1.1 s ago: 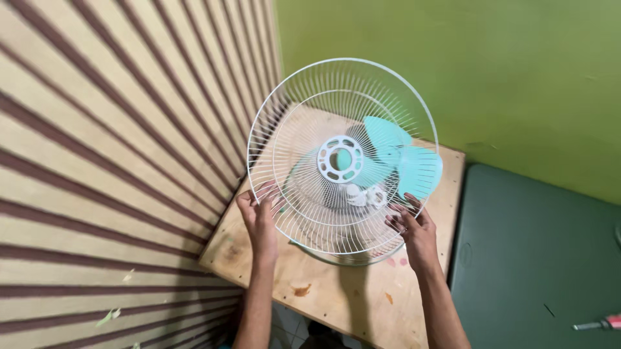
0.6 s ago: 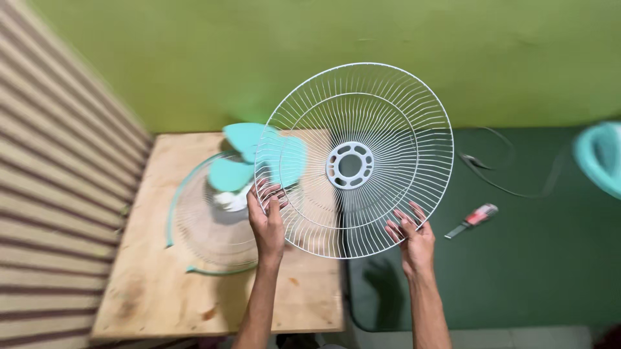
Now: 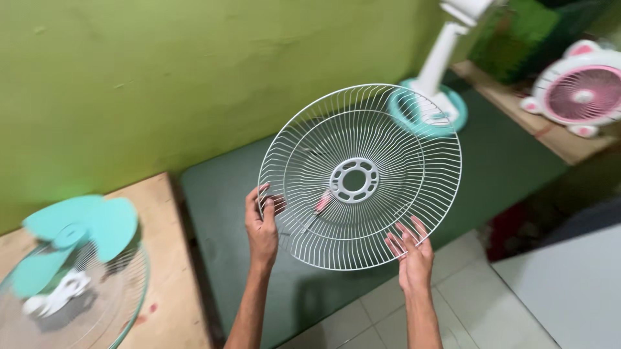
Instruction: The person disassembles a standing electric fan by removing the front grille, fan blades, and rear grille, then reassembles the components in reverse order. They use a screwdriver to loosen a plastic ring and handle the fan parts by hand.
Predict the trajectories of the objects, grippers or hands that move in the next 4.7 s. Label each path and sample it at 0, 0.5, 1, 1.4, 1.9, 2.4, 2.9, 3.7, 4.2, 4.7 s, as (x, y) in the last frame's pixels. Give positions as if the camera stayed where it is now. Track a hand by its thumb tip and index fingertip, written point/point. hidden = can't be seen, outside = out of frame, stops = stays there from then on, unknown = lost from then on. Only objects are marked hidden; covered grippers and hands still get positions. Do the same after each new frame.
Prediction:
white wire rear fan grille: (354, 180) (456, 179) (506, 146) (526, 124) (547, 89) (554, 59) (531, 28) outside outside outside
left hand: (269, 199)/(267, 184) (375, 178)/(373, 165) (434, 144)/(437, 141) (457, 124)/(459, 120) (490, 91)/(486, 84) (518, 66)/(509, 56) (508, 40)/(497, 32) (495, 10)/(480, 5) (480, 13)/(470, 10) (476, 15)/(467, 15)
right hand: (406, 234)/(412, 218) (524, 233)/(528, 218) (585, 185)/(584, 173) (605, 159)/(603, 148) outside outside/(620, 61) (596, 27)/(586, 23) outside outside outside

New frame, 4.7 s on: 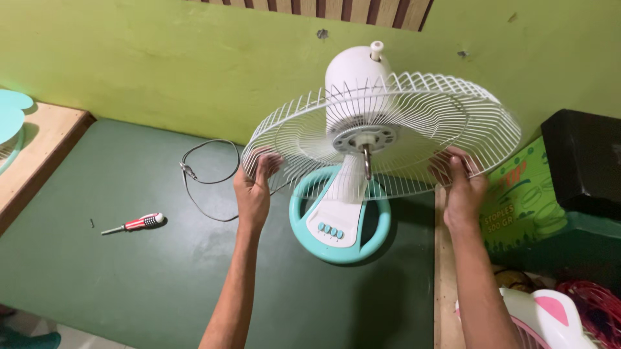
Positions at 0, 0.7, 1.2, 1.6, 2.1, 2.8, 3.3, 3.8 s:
white wire rear fan grille: (366, 138) (364, 144) (361, 141) (362, 160) (363, 153) (366, 151) (364, 152) (367, 148)
white and teal fan body: (352, 165) (352, 165) (349, 171) (353, 189) stops
left hand: (262, 159)/(269, 150) (266, 200)/(234, 182) (371, 165)/(374, 185) (369, 191)/(366, 211) (242, 219)/(228, 207) (265, 189)/(271, 181) (270, 191)/(266, 180) (268, 220)/(253, 204)
right hand: (455, 158)/(452, 150) (445, 173)/(440, 164) (443, 185)/(436, 174) (448, 199)/(443, 189) (456, 194)/(450, 185) (461, 181)/(453, 175) (454, 183)/(457, 176) (453, 238)/(457, 234)

